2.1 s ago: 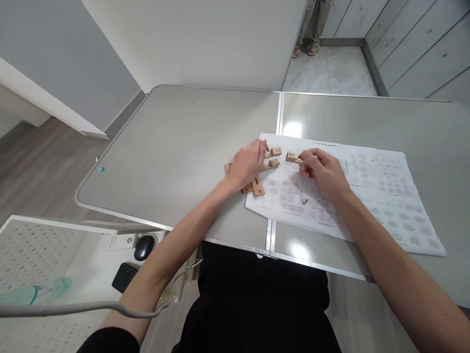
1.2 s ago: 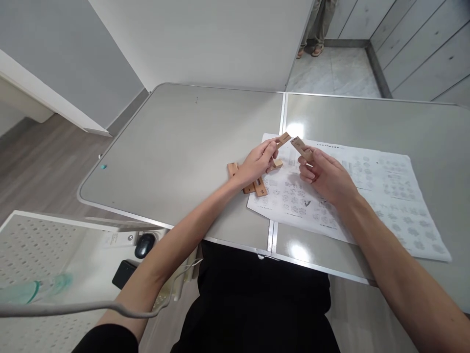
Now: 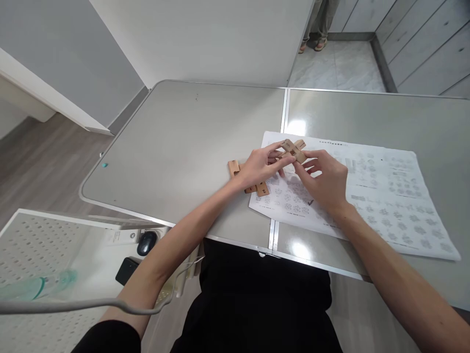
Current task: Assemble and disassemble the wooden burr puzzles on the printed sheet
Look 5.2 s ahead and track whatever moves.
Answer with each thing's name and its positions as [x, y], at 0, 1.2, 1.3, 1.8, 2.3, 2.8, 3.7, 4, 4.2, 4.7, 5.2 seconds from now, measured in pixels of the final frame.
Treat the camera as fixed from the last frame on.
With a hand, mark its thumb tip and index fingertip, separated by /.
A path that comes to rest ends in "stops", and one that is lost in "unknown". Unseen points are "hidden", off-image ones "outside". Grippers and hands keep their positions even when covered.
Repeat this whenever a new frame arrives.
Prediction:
notched light wooden bar: [294, 151] [286, 148] [283, 146] [274, 142] [271, 140] [292, 155] [289, 158] [287, 157] [286, 157] [288, 160] [288, 162]
notched light wooden bar: [292, 149] [293, 146] [291, 143] [281, 139] [278, 140] [287, 148] [288, 151] [288, 150] [287, 151] [287, 155] [287, 157]
notched light wooden bar: hidden hidden hidden [271, 167] [289, 155] [305, 152] [301, 157] [296, 154] [294, 159] stops
left hand: [297, 158]/[299, 147] [294, 147]/[290, 150] [290, 144]/[288, 147] [278, 137]/[281, 147] [276, 135]/[276, 146] [292, 149]/[294, 146] [290, 151]/[292, 145] [288, 149]/[292, 145] [287, 149]/[293, 143] [294, 168]/[299, 144] [295, 175]/[297, 149]
right hand: [294, 163]/[300, 159] [289, 166]/[293, 159] [289, 166]/[292, 159] [280, 176]/[274, 162] [294, 160]/[294, 155] [318, 143]/[309, 146] [308, 149]/[297, 147] [304, 152]/[291, 148] [298, 156]/[290, 151] [302, 154]/[294, 153] [299, 159]/[293, 155]

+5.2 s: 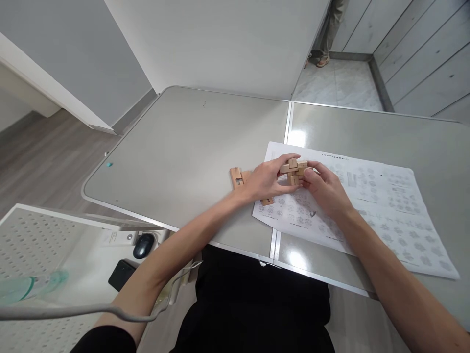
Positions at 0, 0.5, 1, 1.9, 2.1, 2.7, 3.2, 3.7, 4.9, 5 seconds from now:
left hand: [301, 185]/[303, 160] [307, 184]/[302, 162] [295, 160]/[301, 158] [297, 162]/[300, 159] [295, 161]/[299, 159] [297, 162]/[300, 157] [297, 181]/[307, 157] stops
right hand: [304, 169]/[298, 165] [308, 167]/[300, 164] [305, 168]/[299, 164] [304, 171]/[299, 162] [303, 173]/[299, 162] [308, 166]/[294, 165] [312, 165]/[298, 155] [315, 163]/[292, 162] [320, 163]/[294, 160] [320, 163]/[293, 161]

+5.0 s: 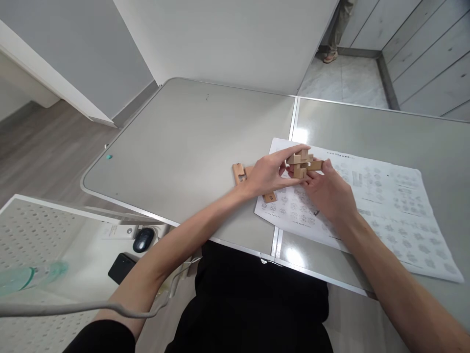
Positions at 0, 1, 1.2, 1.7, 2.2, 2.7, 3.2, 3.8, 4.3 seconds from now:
notched light wooden bar: [300, 166] [303, 172] [303, 169] [305, 169] [320, 162] [381, 158] [399, 167] stops
notched light wooden bar: [300, 159] [306, 165] [306, 163] [307, 165] [321, 159] [382, 156] [400, 165] stops
notched light wooden bar: [311, 165] [308, 172] [308, 169] [308, 168] [320, 161] [381, 158] [398, 165] stops
left hand: [301, 177]/[311, 149] [302, 182]/[317, 157] [305, 181]/[316, 154] [308, 183]/[318, 155] [304, 175]/[308, 145] [283, 157]/[284, 152] [284, 158]/[284, 153] [276, 148]/[279, 148] [277, 148]/[280, 148]
right hand: [328, 160]/[299, 157] [314, 169]/[302, 161] [322, 165]/[305, 157] [320, 163]/[308, 172] [333, 154]/[325, 166] [374, 153]/[381, 156] [397, 150]/[394, 165] [284, 190]/[280, 183] [275, 203]/[270, 189]

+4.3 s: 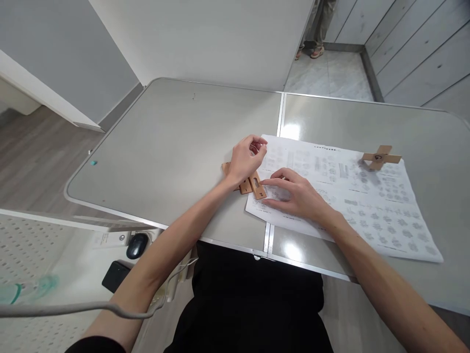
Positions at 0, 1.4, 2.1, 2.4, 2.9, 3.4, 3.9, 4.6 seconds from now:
flat wooden slat with closed slot: [257, 185] [265, 184] [268, 185] [268, 186] [270, 183] [282, 163] [264, 145] [263, 145]
flat wooden slat with side notch: [245, 185] [245, 185] [245, 185] [245, 185] [245, 185] [245, 185] [245, 185] [256, 190]
flat wooden slat with side notch: [226, 169] [226, 169] [243, 189] [243, 189] [243, 189] [243, 189] [243, 189] [244, 196]
left hand: [264, 146]/[267, 146] [259, 136]/[261, 137] [254, 133]/[262, 139] [251, 132]/[257, 138] [273, 147]/[273, 155] [291, 159]/[275, 175] [269, 134]/[263, 156] [269, 135]/[264, 156]
right hand: [265, 201]/[259, 187] [263, 199]/[264, 188] [262, 199]/[261, 175] [263, 199]/[262, 174] [265, 195]/[268, 170] [271, 182]/[292, 152] [255, 210]/[247, 191] [251, 214]/[245, 191]

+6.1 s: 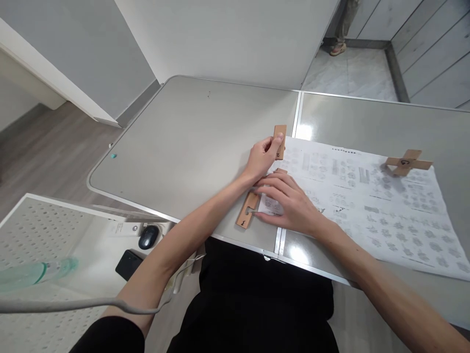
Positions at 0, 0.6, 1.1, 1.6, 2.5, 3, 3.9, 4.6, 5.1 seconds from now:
flat wooden slat with closed slot: [279, 142] [279, 143] [281, 143] [283, 142] [287, 140] [289, 140] [295, 144] [299, 153] [305, 157]
flat wooden slat with side notch: [248, 210] [244, 221] [252, 212] [302, 156] [300, 158] [296, 158] [299, 157] [294, 150] [300, 147]
right hand: [258, 212]/[252, 193] [255, 223]/[248, 213] [260, 213]/[263, 213] [312, 161]/[305, 165] [301, 161]/[295, 162] [295, 165]/[290, 166] [300, 163]/[292, 167] [302, 163]/[296, 174] [304, 161]/[297, 171]

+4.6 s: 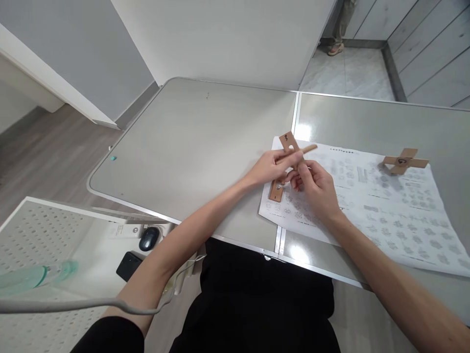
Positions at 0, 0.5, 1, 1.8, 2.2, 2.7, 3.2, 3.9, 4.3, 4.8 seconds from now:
flat wooden slat with closed slot: [298, 153] [303, 157] [306, 156] [308, 154] [307, 153] [305, 151] [286, 141] [282, 140] [283, 144] [286, 143]
flat wooden slat with side notch: [277, 189] [277, 189] [277, 189] [277, 189] [277, 189] [277, 189] [278, 190] [277, 189] [294, 171] [305, 170]
flat wooden slat with side notch: [293, 150] [299, 147] [301, 145] [300, 143] [300, 144] [298, 147] [282, 136] [280, 136] [286, 136] [288, 138]
left hand: [304, 152]/[311, 155] [309, 158]/[310, 162] [309, 156]/[312, 160] [310, 154]/[310, 160] [308, 155]/[309, 157] [305, 152]/[312, 158] [289, 138]/[291, 142] [277, 130]/[285, 139] [282, 136]/[292, 138] [288, 141]/[297, 140]
right hand: [300, 163]/[295, 174] [303, 161]/[296, 171] [303, 160]/[297, 170] [304, 160]/[298, 173] [303, 161]/[298, 172] [304, 161]/[299, 173] [278, 185]/[286, 171] [273, 201]/[280, 171] [294, 180]/[298, 155] [313, 163]/[305, 156]

